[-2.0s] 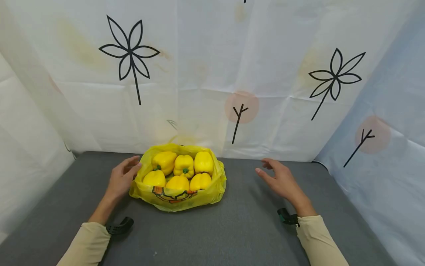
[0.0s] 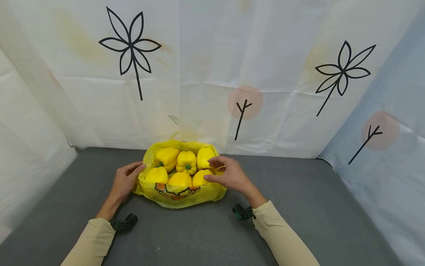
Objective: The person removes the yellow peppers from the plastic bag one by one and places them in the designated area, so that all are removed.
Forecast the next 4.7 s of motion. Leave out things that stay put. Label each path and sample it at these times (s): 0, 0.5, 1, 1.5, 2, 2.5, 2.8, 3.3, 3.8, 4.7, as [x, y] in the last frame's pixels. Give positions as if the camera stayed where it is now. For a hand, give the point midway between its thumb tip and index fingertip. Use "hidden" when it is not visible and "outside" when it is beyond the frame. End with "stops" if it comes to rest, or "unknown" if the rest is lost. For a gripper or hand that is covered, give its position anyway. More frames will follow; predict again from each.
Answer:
yellow bell pepper: [202, 179] [202, 179] [203, 180] [203, 180] [206, 176] [212, 168] [221, 163] [236, 157] [244, 159] [244, 162]
right hand: [206, 170] [206, 177] [206, 180] [204, 180] [206, 175] [212, 166] [222, 160] [237, 153] [245, 154] [245, 158]

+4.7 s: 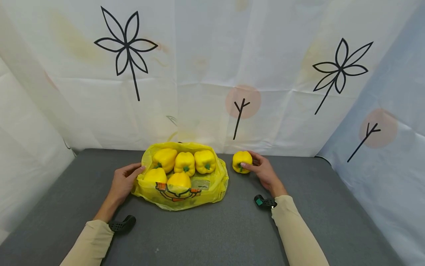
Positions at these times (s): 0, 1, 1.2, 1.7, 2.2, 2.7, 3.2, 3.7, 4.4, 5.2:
right hand: [244, 157] [243, 158] [244, 157] [249, 151] [245, 144] [232, 147] [224, 150] [217, 152] [193, 159] [185, 172]

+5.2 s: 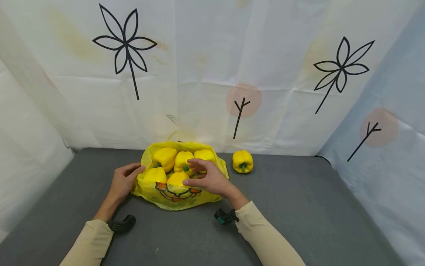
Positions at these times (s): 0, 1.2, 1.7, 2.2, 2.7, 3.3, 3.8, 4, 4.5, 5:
yellow bell pepper: [178, 183] [178, 186] [177, 188] [177, 187] [181, 178] [189, 168] [194, 165] [195, 164] [209, 159] [235, 155]
right hand: [184, 172] [178, 184] [176, 189] [176, 187] [180, 178] [188, 169] [193, 164] [195, 163] [209, 159] [235, 155]

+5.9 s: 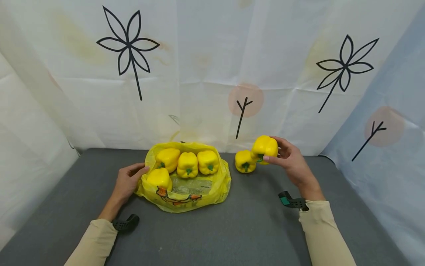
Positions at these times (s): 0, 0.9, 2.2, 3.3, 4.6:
yellow bell pepper: [265, 149] [270, 159] [266, 163] stops
right hand: [266, 147] [273, 155] [268, 158] [269, 158] [275, 148]

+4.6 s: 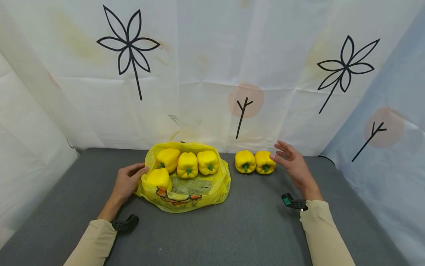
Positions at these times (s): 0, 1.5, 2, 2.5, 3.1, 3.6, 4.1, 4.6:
right hand: [275, 148] [246, 149] [222, 149] [194, 152] [171, 164] [165, 171] [162, 176] [160, 177]

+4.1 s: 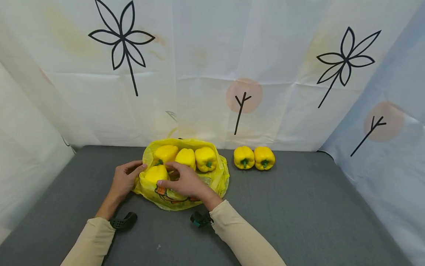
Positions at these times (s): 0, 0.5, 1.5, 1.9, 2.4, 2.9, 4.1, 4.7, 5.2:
yellow bell pepper: [155, 176] [156, 177] [157, 180] [157, 181] [159, 176] [162, 169] [179, 162] [204, 162] [222, 162]
right hand: [159, 174] [158, 175] [157, 179] [156, 182] [160, 175] [163, 168] [180, 161] [206, 161] [224, 162]

